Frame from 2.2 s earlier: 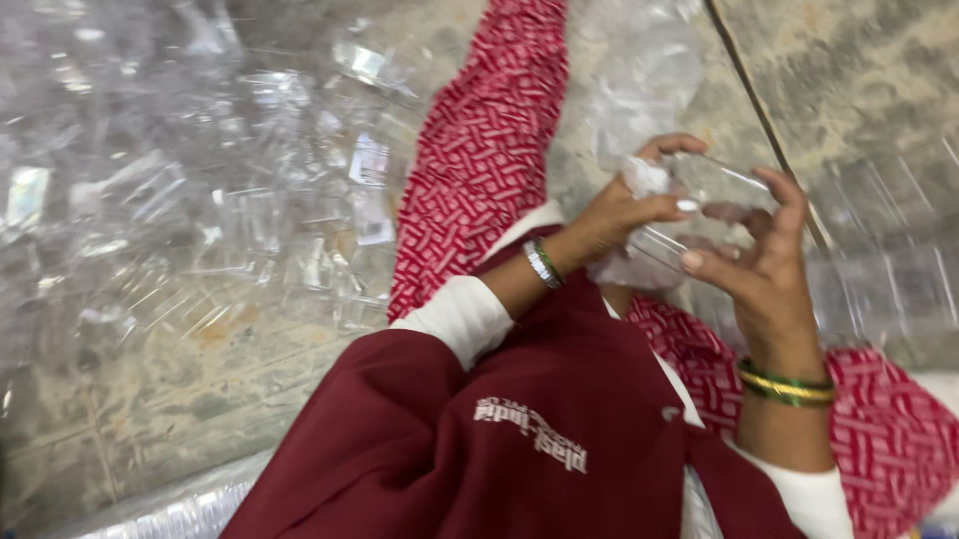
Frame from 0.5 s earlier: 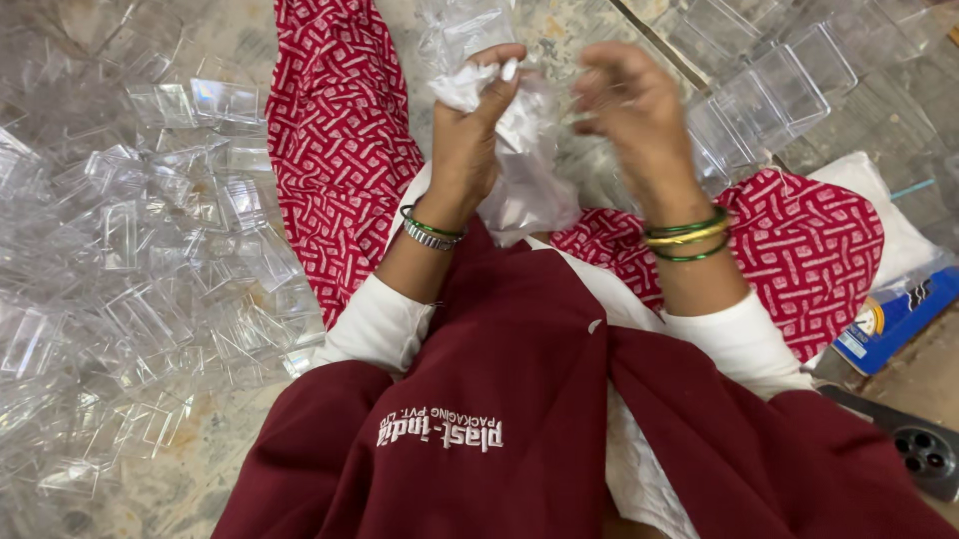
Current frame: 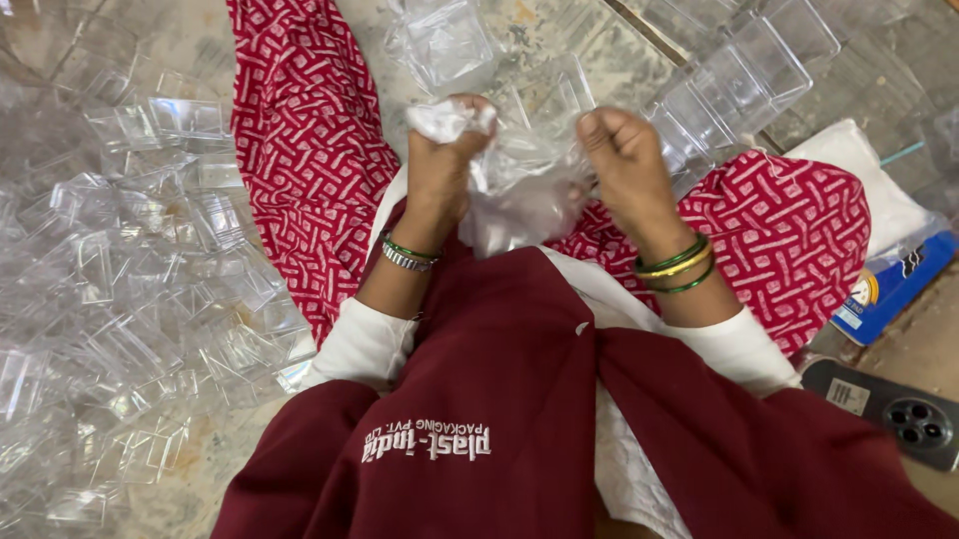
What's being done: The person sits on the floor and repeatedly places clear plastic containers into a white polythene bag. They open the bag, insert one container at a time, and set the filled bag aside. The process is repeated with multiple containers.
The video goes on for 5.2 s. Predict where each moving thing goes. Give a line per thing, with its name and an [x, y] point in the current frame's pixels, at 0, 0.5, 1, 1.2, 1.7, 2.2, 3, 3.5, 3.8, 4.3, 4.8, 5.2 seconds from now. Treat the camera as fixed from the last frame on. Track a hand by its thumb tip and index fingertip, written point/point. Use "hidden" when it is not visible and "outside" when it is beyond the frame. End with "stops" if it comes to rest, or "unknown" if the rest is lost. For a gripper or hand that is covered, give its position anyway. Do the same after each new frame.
bunch of white polythene bags: [491, 195] [483, 180] [534, 205] [525, 198] [488, 216] [455, 225] [512, 133] [509, 141] [451, 127] [478, 104] [508, 195] [512, 203]
clear square plastic container: [548, 102] [548, 102] [548, 102] [548, 102] [488, 157] [528, 238] outside stops
clear polythene bag: [542, 187] [533, 195] [510, 104] [485, 102] [407, 117] [526, 208] outside stops
row of clear plastic containers: [734, 87] [734, 87] [734, 87] [734, 87] [734, 87] [734, 87] [672, 144] [598, 98] [556, 81] [552, 34] stops
left hand: [483, 124]/[475, 103] [459, 111]/[468, 105] [511, 113]/[505, 108] [502, 100]/[499, 95] [449, 110]/[462, 90] [494, 193]/[504, 163] [545, 68]/[521, 91] [566, 47]/[559, 87] [506, 54]/[505, 85] [468, 51]/[484, 7] [485, 78]/[494, 44] [499, 83]/[475, 44]
right hand: [587, 123]/[584, 151] [566, 145]/[568, 158] [569, 78]/[565, 60] [575, 66]/[570, 54] [545, 98]/[509, 108] [585, 90]/[566, 110] [817, 98]/[722, 96] [695, 57]/[617, 59] outside/[561, 29] [523, 142]/[520, 102] [506, 140]/[524, 115] [590, 71]/[584, 44]

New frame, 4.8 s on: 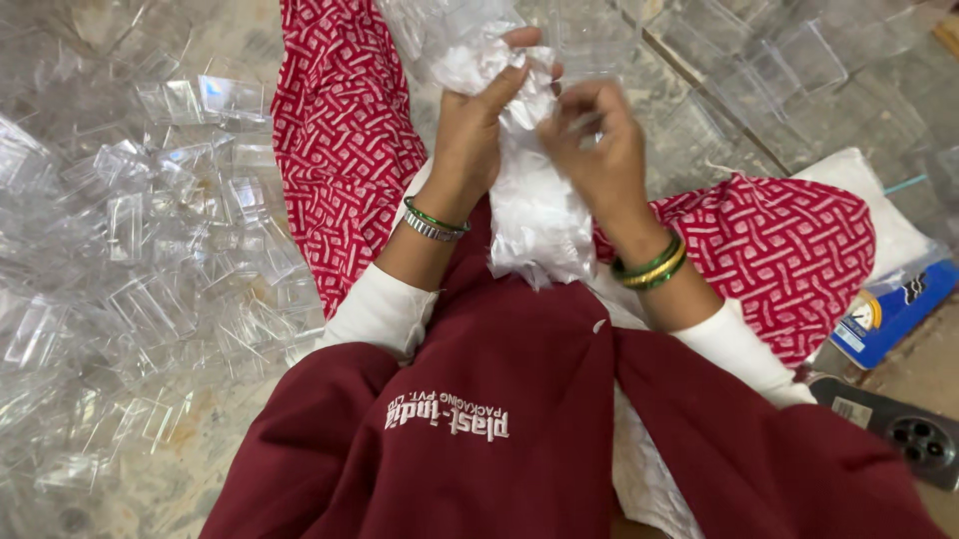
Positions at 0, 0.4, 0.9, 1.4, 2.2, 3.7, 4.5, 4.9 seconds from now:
bunch of white polythene bags: [532, 187] [536, 194] [538, 171] [526, 184] [564, 162] [506, 130] [520, 185] [527, 198]
clear polythene bag: hidden [574, 90] [573, 109] [581, 161] [613, 53] outside stops
clear polythene bag: hidden hidden hidden hidden hidden [539, 92] [585, 136] [558, 73]
left hand: [521, 73]/[531, 44] [534, 78]/[515, 40] [549, 84]/[545, 55] [552, 73]/[554, 63] outside/[554, 21] [518, 2]/outside [551, 68]/[556, 76] [534, 90]/[531, 94]
right hand: [534, 134]/[553, 113] [621, 71]/[617, 45] [622, 83]/[607, 99] [654, 54]/[633, 83] outside [557, 55]/[561, 52] [659, 25]/[641, 54] [623, 79]/[633, 75]

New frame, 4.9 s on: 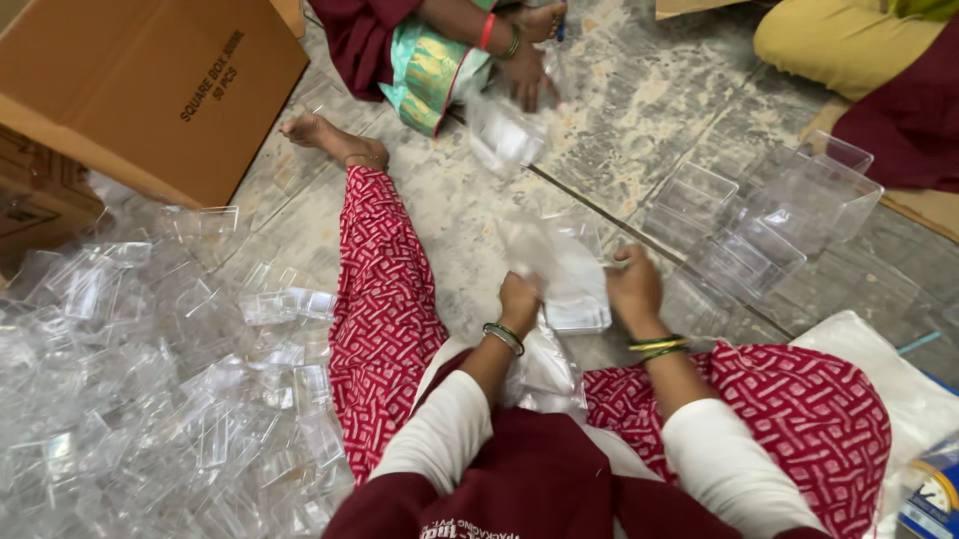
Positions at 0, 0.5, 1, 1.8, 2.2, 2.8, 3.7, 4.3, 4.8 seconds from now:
bunch of white polythene bags: [542, 367] [563, 381] [509, 371] [489, 324] [493, 340] [523, 365] [543, 301] [523, 358] [499, 397]
clear polythene bag: [557, 262] [566, 266] [567, 365] [454, 231] [440, 240] stops
clear square plastic container: [577, 299] [583, 310] [580, 384] [462, 232] [457, 234] stops
clear polythene bag: hidden hidden hidden hidden hidden [560, 330] [585, 226] [586, 304] [537, 373]
clear square plastic container: hidden hidden hidden hidden hidden hidden hidden [595, 300] [535, 407]
left hand: [539, 275]/[537, 278] [540, 284]/[548, 293] [520, 275]/[519, 285] [476, 248]/[460, 256] [453, 251]/[499, 237] [529, 297]/[520, 290] [548, 199]/[546, 212] [535, 264]/[542, 268] [547, 381]/[541, 366]
right hand: [614, 262]/[623, 259] [617, 278]/[608, 264] [583, 274]/[566, 288] [430, 249]/[421, 210] [509, 353]/[528, 338] [565, 294]/[567, 283] unknown

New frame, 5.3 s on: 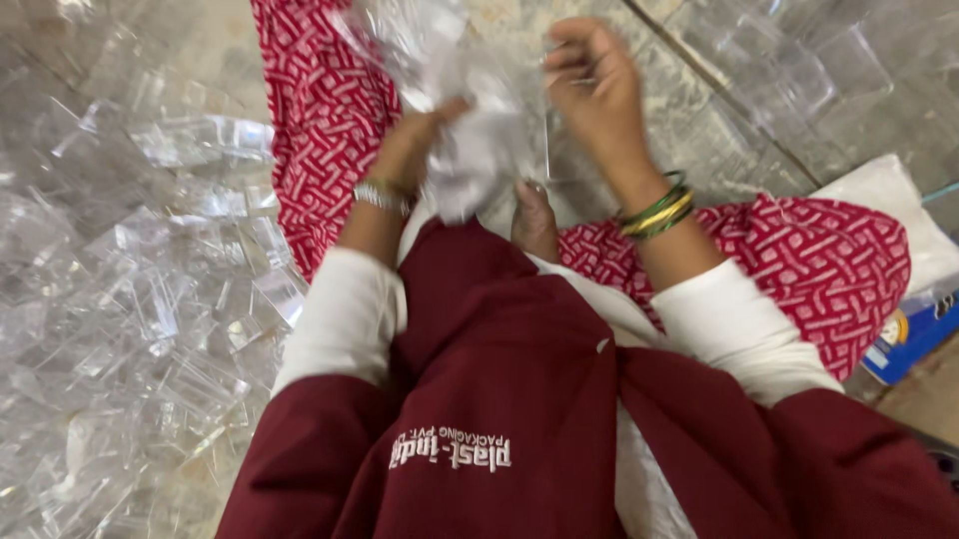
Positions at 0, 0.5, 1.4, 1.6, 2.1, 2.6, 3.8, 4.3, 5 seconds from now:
bunch of white polythene bags: [468, 157] [453, 112] [528, 249] [527, 259] [548, 223] [539, 260] [497, 158] [562, 212] [549, 233]
clear square plastic container: [577, 142] [580, 141] [589, 127] [589, 127] [589, 127] [609, 189] [410, 47] hidden hidden
clear polythene bag: hidden hidden [570, 154] [574, 187] [577, 153] [600, 194] [412, 46] hidden hidden
clear square plastic container: hidden [582, 69] [582, 69] [582, 69] [582, 69] [582, 69] [577, 90] [578, 95] [580, 103]
left hand: [466, 107]/[473, 113] [445, 62]/[438, 61] [520, 115]/[519, 109] [537, 135]/[550, 153] [550, 105]/[531, 119] [555, 125]/[565, 134] [452, 58]/[452, 47] [514, 97]/[551, 40] [544, 120]/[549, 121]
right hand: [555, 89]/[557, 48] [576, 136]/[594, 109] [604, 131]/[596, 142] [607, 137]/[597, 142] [620, 120]/[621, 110] [623, 137]/[598, 121] [580, 110]/[580, 98] [578, 115]/[579, 114] [610, 119]/[604, 133]

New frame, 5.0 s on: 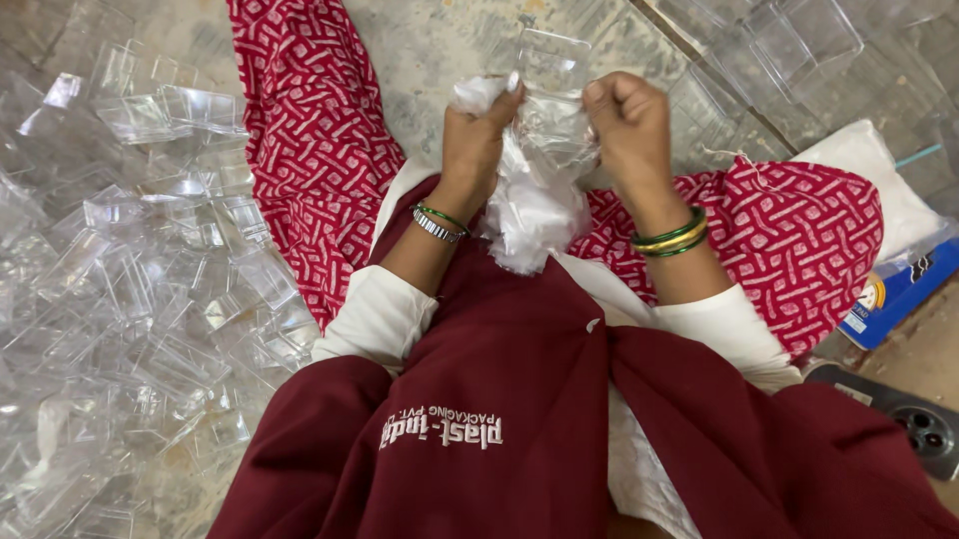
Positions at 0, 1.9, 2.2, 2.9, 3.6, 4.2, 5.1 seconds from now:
bunch of white polythene bags: [527, 202] [452, 115] [439, 77] [507, 172] [520, 210] [472, 199] [515, 208]
clear polythene bag: [554, 135] [447, 41] hidden hidden [395, 8] [395, 8] hidden
clear square plastic container: hidden hidden [713, 118] [566, 105] [566, 105] [566, 105] [555, 122]
clear polythene bag: hidden hidden hidden hidden [561, 138] [526, 210] [554, 93]
left hand: [519, 85]/[524, 88] [432, 14]/[445, 37] outside [493, 42]/[542, 46] [536, 87]/[533, 90] [492, 102]/[498, 106] [507, 62]/[516, 74]

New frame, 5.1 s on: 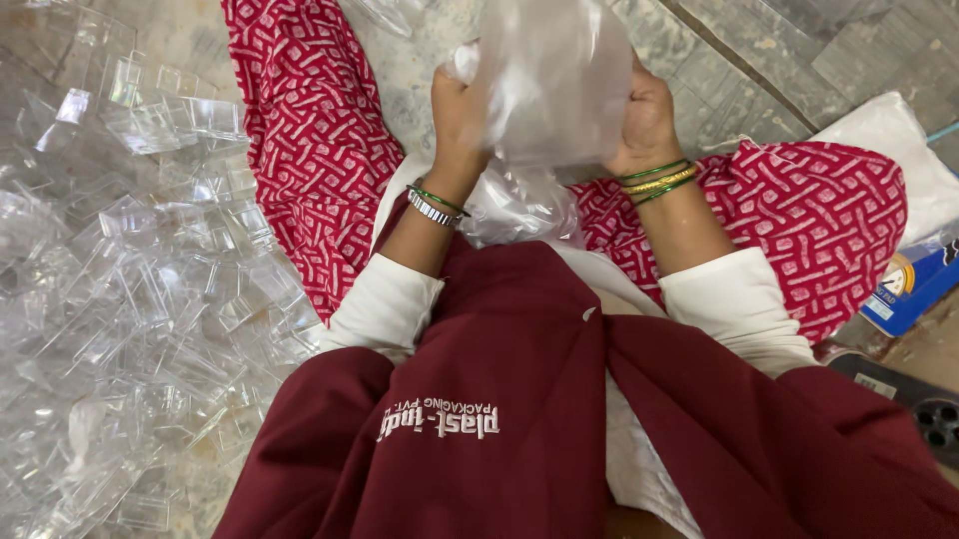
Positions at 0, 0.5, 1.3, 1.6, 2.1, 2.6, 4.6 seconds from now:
bunch of white polythene bags: [517, 202] [475, 162] [454, 134] [489, 124] [512, 192] [503, 211] [449, 89]
clear square plastic container: [554, 112] [509, 245] [407, 28] [397, 34] [397, 34] hidden hidden
clear polythene bag: [551, 82] [508, 215] [400, 29] [391, 39] [391, 39] hidden hidden
clear polythene bag: hidden hidden hidden hidden [543, 126] [549, 134] outside
left hand: [502, 52]/[512, 64] [499, 88]/[504, 83] [418, 26]/[417, 41] [450, 23]/outside [524, 69]/[544, 22] [523, 72]/[517, 68] outside
right hand: [609, 66]/[584, 45] [537, 119]/[535, 122] [567, 79]/[572, 52] [529, 139]/[524, 117] [554, 78]/[552, 69] [591, 82]/[586, 83] outside

